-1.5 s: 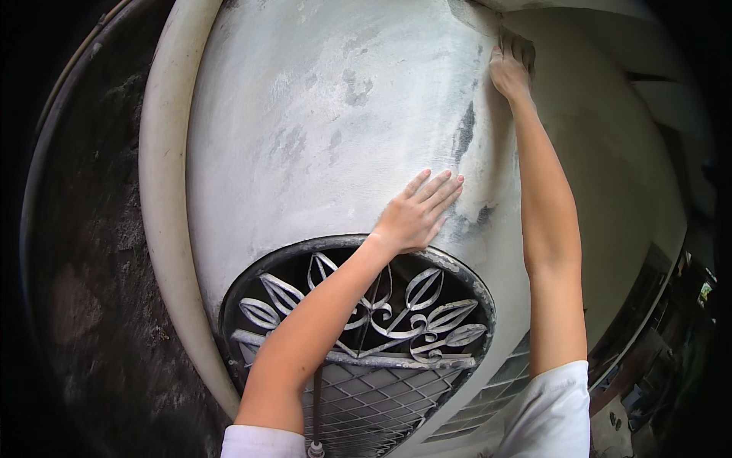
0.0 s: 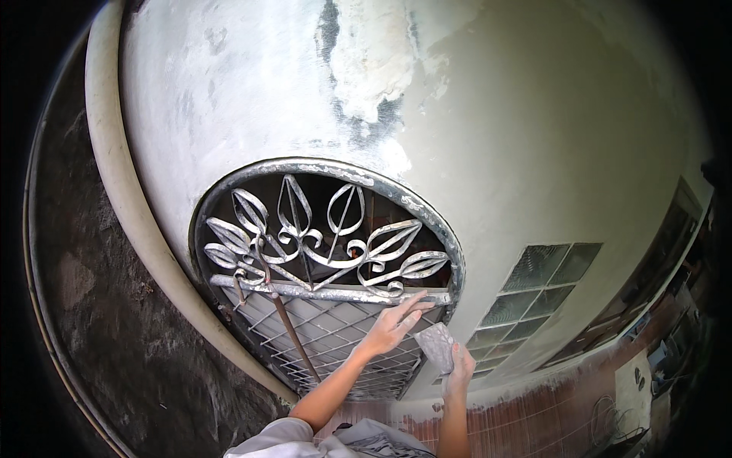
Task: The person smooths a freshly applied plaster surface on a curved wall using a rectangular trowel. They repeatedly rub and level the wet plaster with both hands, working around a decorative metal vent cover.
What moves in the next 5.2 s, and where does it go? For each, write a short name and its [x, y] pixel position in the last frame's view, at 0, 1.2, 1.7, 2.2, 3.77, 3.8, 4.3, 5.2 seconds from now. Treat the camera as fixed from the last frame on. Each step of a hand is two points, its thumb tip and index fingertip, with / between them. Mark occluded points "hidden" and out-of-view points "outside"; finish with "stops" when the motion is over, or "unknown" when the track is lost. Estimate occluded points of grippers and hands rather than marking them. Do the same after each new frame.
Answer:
gray sandpaper sheet: [436, 347] [379, 110] [381, 90] [374, 259] [364, 117] [368, 125] [359, 125] [372, 95]
left hand: [419, 314]/[424, 291] [310, 201]/[312, 176] [280, 209]/[291, 183] [348, 250]/[361, 204] [378, 130]/[379, 92] [382, 140]/[384, 102] [367, 144]/[374, 108] [372, 114]/[385, 79]
right hand: [458, 345]/[444, 341] [360, 124]/[369, 86] [359, 104]/[371, 66] [373, 275]/[379, 270] [436, 356]/[435, 339] [433, 358]/[431, 341] [423, 370]/[421, 356] [439, 375]/[436, 366]

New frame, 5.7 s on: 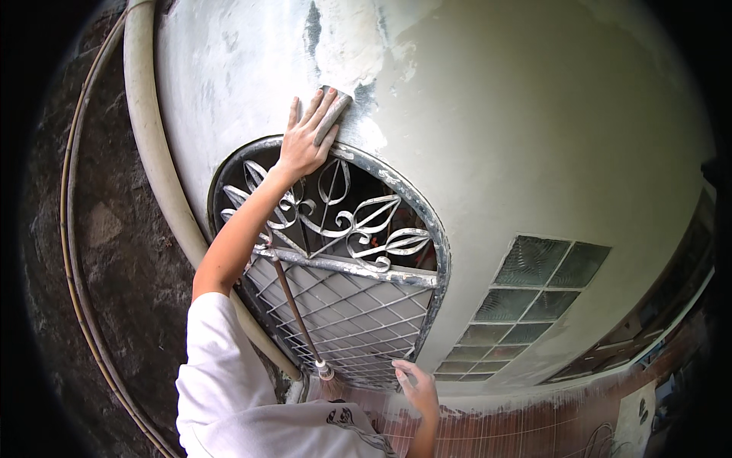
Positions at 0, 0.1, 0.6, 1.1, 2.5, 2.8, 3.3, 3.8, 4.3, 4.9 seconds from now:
gray sandpaper sheet: [331, 113] [343, 93] [332, 129] [353, 74] outside outside [371, 40] outside outside [383, 13]
left hand: [334, 127]/[341, 97] [346, 109]/[354, 78] [333, 143]/[342, 112] [355, 91]/[366, 60] outside [395, 6]/outside [351, 53]/[362, 53] [349, 1]/outside outside outside
right hand: [398, 371]/[397, 362] [396, 368]/[395, 359] [362, 359]/[363, 348] [318, 334]/[318, 323] [315, 334]/[312, 325] [312, 323]/[309, 314] [389, 75]/[383, 38] [362, 6]/outside outside [362, 34]/[370, 10]

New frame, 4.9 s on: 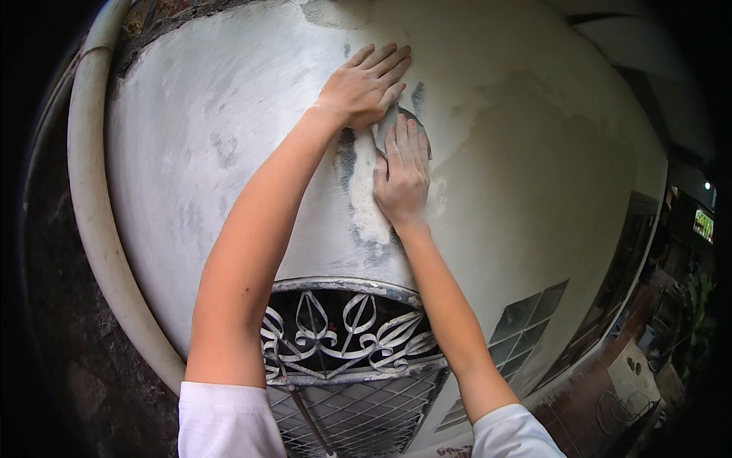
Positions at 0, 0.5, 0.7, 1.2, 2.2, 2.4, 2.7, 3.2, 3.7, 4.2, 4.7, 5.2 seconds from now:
gray sandpaper sheet: [406, 134] [390, 80] [383, 38] [383, 42] [379, 145] [362, 96] [250, 126] [179, 240] [166, 253] [325, 210] [436, 161] [428, 183]
left hand: [400, 86]/[406, 55] [355, 65]/[368, 35] [333, 70]/[344, 36] [291, 84]/[293, 50] [227, 177]/[220, 145] [205, 223]/[196, 195] [187, 270]/[175, 247] [185, 305]/[168, 287] [197, 341]/[180, 337] [236, 274]/[202, 261] [378, 218]/[391, 185] [371, 113]/[371, 80]
right hand: [382, 157]/[391, 128] [364, 97]/[379, 63] [362, 48]/[371, 20] [366, 54]/[370, 26] [366, 171]/[359, 138] [348, 120]/[353, 84] [237, 153]/[221, 123] [191, 262]/[174, 253] [177, 275]/[163, 269] [327, 237]/[307, 213] [421, 175]/[422, 144] [414, 202]/[416, 171]

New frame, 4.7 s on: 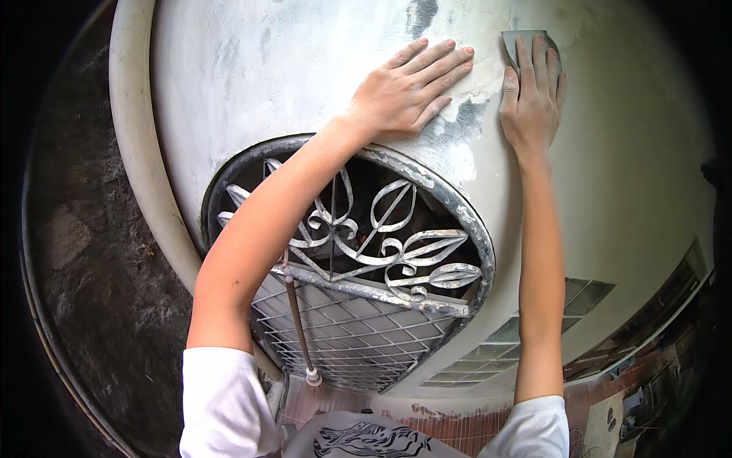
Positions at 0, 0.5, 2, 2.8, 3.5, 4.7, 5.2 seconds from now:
gray sandpaper sheet: [531, 60] [517, 81] outside [494, 7] [478, 65] outside [465, 86]
left hand: [449, 98]/[473, 64] outside [301, 45]/[329, 20] [335, 43]/[360, 14] [344, 36]/[361, 2] outside [376, 3]/outside
right hand: [510, 68]/[518, 35] [496, 98]/[506, 63] outside [465, 13]/outside [436, 89]/[474, 51] outside [416, 106]/[452, 65]

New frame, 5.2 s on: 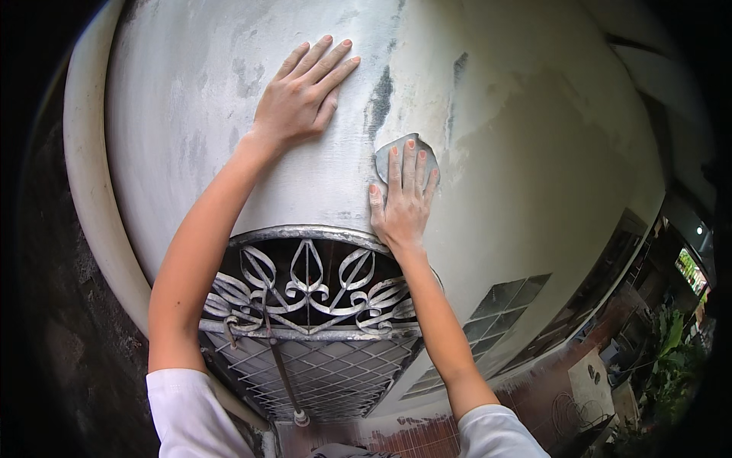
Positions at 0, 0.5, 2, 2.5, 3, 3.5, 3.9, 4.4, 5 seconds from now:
gray sandpaper sheet: [406, 163] [425, 53] [419, 136] [425, 151] [401, 208] [400, 185] [401, 153] [402, 158] [404, 163]
left hand: [329, 90]/[358, 57] [323, 92]/[358, 57] [327, 95]/[356, 59] [331, 95]/[360, 60] [346, 105]/[365, 68] [358, 135]/[361, 90] [355, 138]/[358, 94] [347, 158]/[359, 120] [343, 204]/[363, 173]
right hand: [366, 184]/[394, 145] [384, 60]/[417, 30] [371, 165]/[415, 124] [378, 165]/[428, 133] [358, 225]/[399, 189] [367, 206]/[395, 169] [371, 175]/[396, 138] unknown

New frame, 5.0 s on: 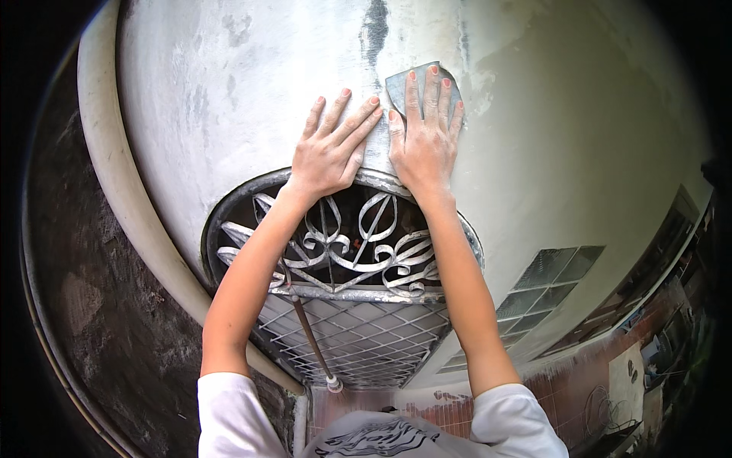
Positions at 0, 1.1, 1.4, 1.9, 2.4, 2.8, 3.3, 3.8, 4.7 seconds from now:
gray sandpaper sheet: [422, 95] [406, 118] [438, 90] [392, 117] [383, 119] [418, 103] [432, 93] [448, 221] [435, 110]
left hand: [358, 144]/[378, 109] [397, 137]/[431, 110] [426, 123]/[452, 94] [389, 147]/[413, 115] [378, 148]/[403, 118] [409, 136]/[434, 106] [420, 125]/[450, 98] [427, 235]/[471, 235] [268, 138]/[284, 111]
right hand: [393, 117]/[412, 77] [450, 220]/[471, 194] [439, 232]/[456, 206] [447, 238]/[453, 217] [451, 238]/[454, 218] [454, 238]/[456, 217] [458, 242]/[463, 219] [460, 246]/[502, 208] [400, 119]/[428, 84]

